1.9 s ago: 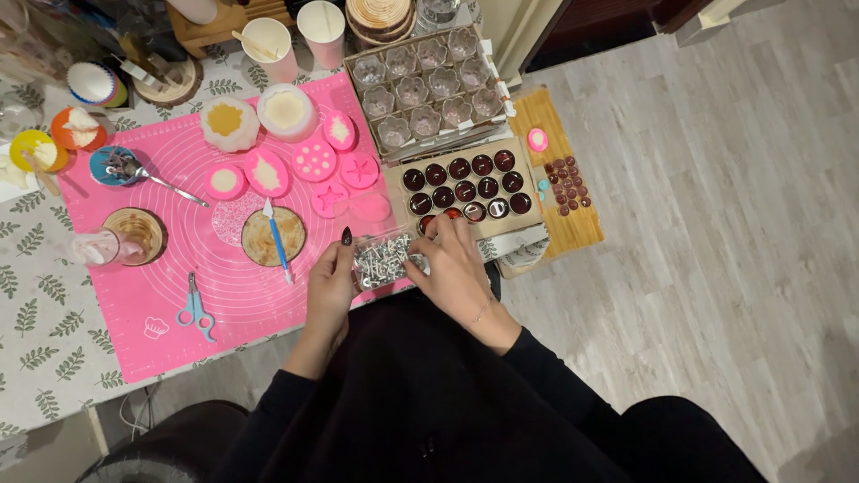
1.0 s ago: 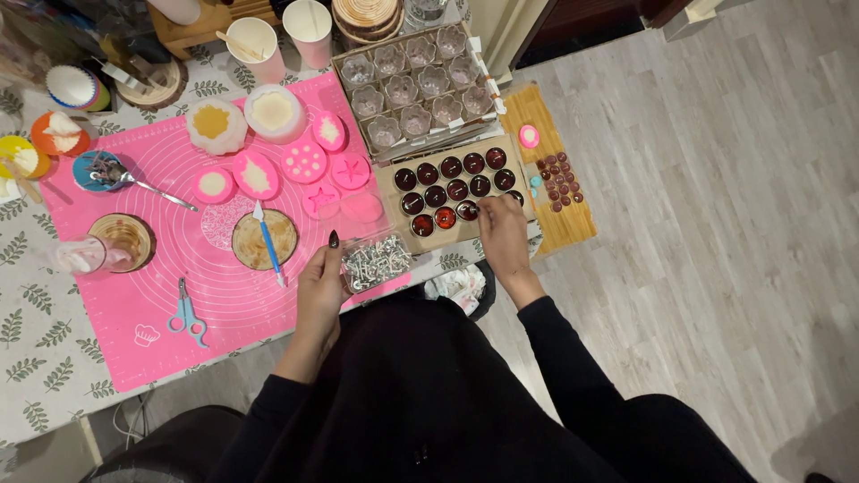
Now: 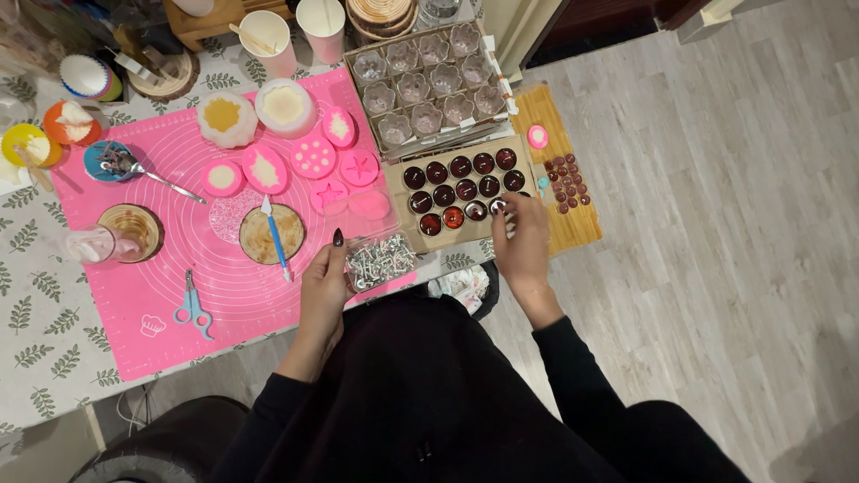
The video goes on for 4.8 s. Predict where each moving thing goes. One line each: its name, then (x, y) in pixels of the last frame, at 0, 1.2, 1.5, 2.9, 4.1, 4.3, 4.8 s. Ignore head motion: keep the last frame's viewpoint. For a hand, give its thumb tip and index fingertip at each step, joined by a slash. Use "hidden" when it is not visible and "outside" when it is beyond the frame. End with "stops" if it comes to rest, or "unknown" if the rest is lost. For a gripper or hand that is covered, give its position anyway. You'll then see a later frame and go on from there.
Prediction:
clear plastic box of candle wicks: (380, 262) (401, 251) (392, 255) (399, 253) (409, 256) stops
small candle wick with metal base: hidden (443, 236) (506, 215) (502, 206) stops
left hand: (338, 243)/(354, 250) (356, 239)/(373, 241) (348, 241)/(367, 240) (357, 237)/(372, 243) (374, 233)/(393, 234) (374, 232)/(393, 233) (368, 231)/(386, 235)
right hand: (498, 214)/(503, 198) (454, 242)/(451, 227) (515, 211)/(511, 209) (510, 211)/(513, 201) (438, 257)/(439, 247) (434, 258)/(431, 244) (443, 237)/(441, 232)

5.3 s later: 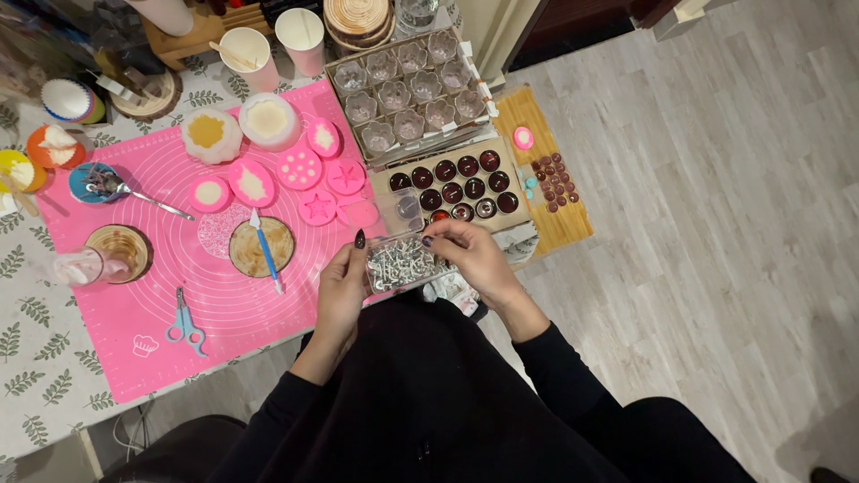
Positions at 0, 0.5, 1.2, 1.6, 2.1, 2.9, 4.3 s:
clear plastic box of candle wicks: (401, 262) (382, 263) (383, 265) (383, 264) (345, 257) (178, 298) (158, 66)
small candle wick with metal base: (424, 237) (522, 201) (513, 208) (513, 208) (513, 208) hidden hidden
left hand: (359, 242)/(380, 243) (339, 247)/(352, 257) (337, 250)/(350, 261) (335, 249)/(353, 248) (294, 254)/(309, 241) (177, 327)/(171, 277) outside
right hand: (432, 242)/(423, 238) (520, 205)/(518, 202) (513, 210)/(514, 208) (528, 204)/(528, 201) (473, 242)/(470, 229) (230, 290)/(230, 265) (215, 56)/(221, 65)

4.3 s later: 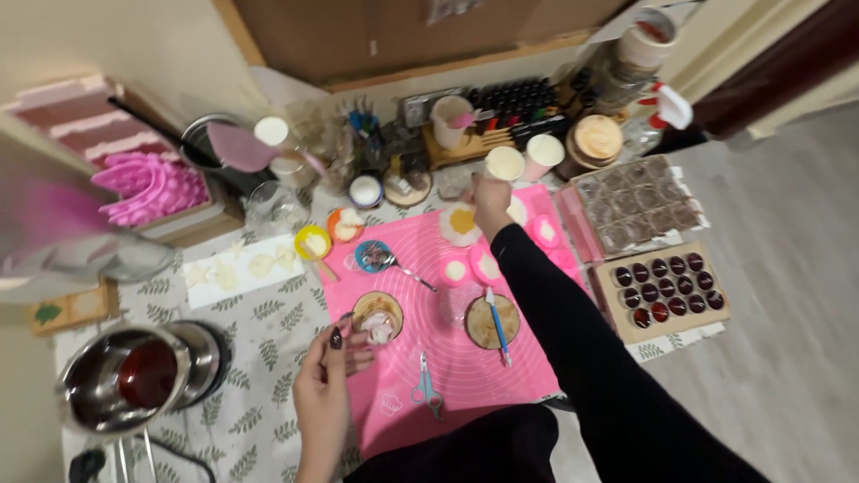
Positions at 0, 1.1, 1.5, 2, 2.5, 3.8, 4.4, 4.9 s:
small clear cup: (377, 326) (377, 326) (357, 340) (378, 357) (393, 355) (397, 361) (456, 380) (526, 399)
crumpled pink-stained tissue: (377, 326) (377, 326) (352, 344) (367, 367) (382, 367) (376, 395) (578, 389) outside
left hand: (337, 341)/(349, 323) (384, 382)/(340, 336) (368, 370)/(349, 331) (392, 394)/(384, 340) (404, 383)/(397, 340) (411, 371)/(392, 345) (474, 403)/(458, 362) (546, 429)/(533, 385)
right hand: (474, 173)/(474, 179) (428, 369)/(429, 355) (360, 366)/(352, 348) (392, 403)/(381, 384) (415, 394)/(406, 371) (410, 370)/(384, 378) (573, 371)/(554, 354) (588, 405)/(577, 406)

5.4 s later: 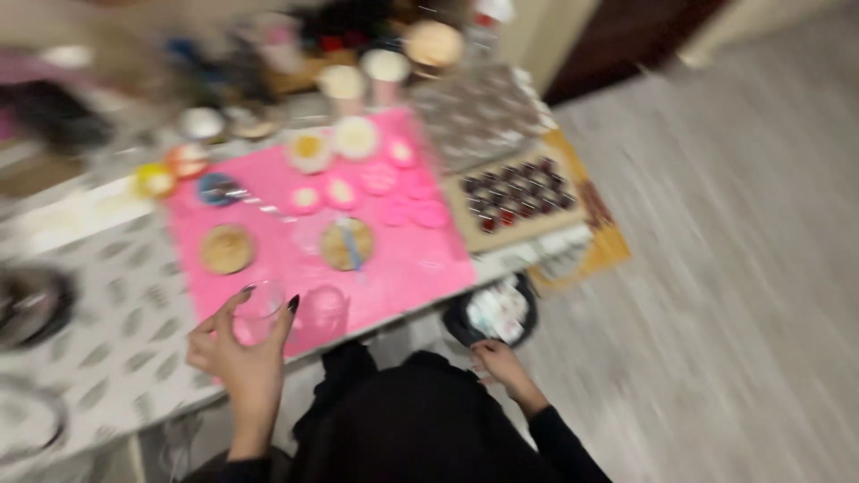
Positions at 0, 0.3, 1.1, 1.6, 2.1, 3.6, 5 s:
small clear cup: (263, 310) (215, 309) (236, 287) (249, 275) stops
white paper towel: hidden hidden outside outside outside outside (74, 374)
left hand: (289, 313)/(245, 297) (214, 316)/(170, 300) outside outside outside outside outside/(34, 385)
right hand: (477, 345)/(471, 348) (371, 332)/(368, 331) (90, 289)/(95, 276) (135, 311)/(135, 295) (114, 330)/(113, 313) (162, 341)/(158, 323) (132, 328)/(142, 312)

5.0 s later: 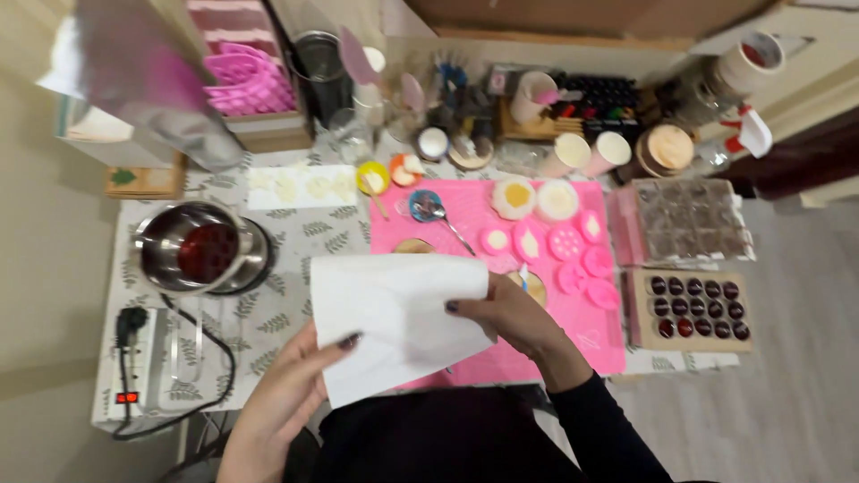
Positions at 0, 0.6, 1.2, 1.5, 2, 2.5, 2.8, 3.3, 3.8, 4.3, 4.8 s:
small clear cup: (413, 265) (413, 265) (413, 265) (413, 265) (413, 265) (413, 265) (413, 265) (440, 275) (454, 277) (464, 288) (444, 277)
white paper towel: (397, 319) (493, 381) (452, 328) (446, 352) (458, 299) (417, 268) (419, 265) (450, 279) (471, 277) (483, 278) (491, 258)
left hand: (330, 332)/(346, 305) (453, 358)/(472, 340) (423, 315)/(430, 302) (413, 326)/(434, 323) (410, 333)/(377, 289) (371, 338)/(344, 306) (380, 341)/(361, 309) (397, 322)/(396, 290) (454, 326)/(422, 247) (485, 314)/(463, 267) (463, 306)/(444, 265)
right hand: (454, 308)/(441, 291) (537, 329)/(530, 342) (470, 328)/(458, 315) (474, 334)/(461, 339) (462, 310)/(457, 298) (416, 294)/(414, 264) (423, 287)/(416, 276) (456, 288)/(440, 278) (480, 286)/(468, 283) (482, 290)/(476, 285) (509, 254)/(491, 256)

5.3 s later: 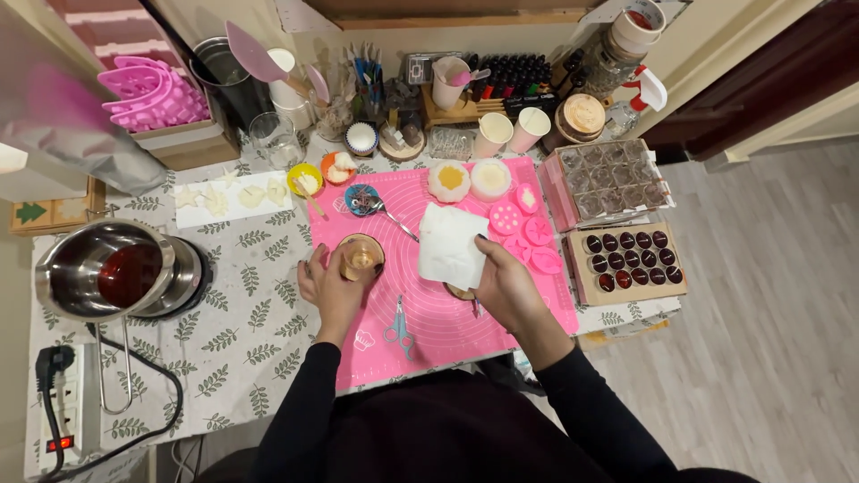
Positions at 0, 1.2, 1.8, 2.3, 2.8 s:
white paper towel: (452, 246) (374, 241) (336, 278) (345, 290) (335, 278)
left hand: (371, 274)/(345, 249) (321, 264)/(333, 263) (296, 318)/(312, 327) (340, 329)/(349, 329) (349, 292)/(373, 288)
right hand: (483, 238)/(454, 232) (433, 255)/(426, 252) (353, 294)/(359, 279) (361, 285)/(366, 280) (352, 283)/(354, 277)

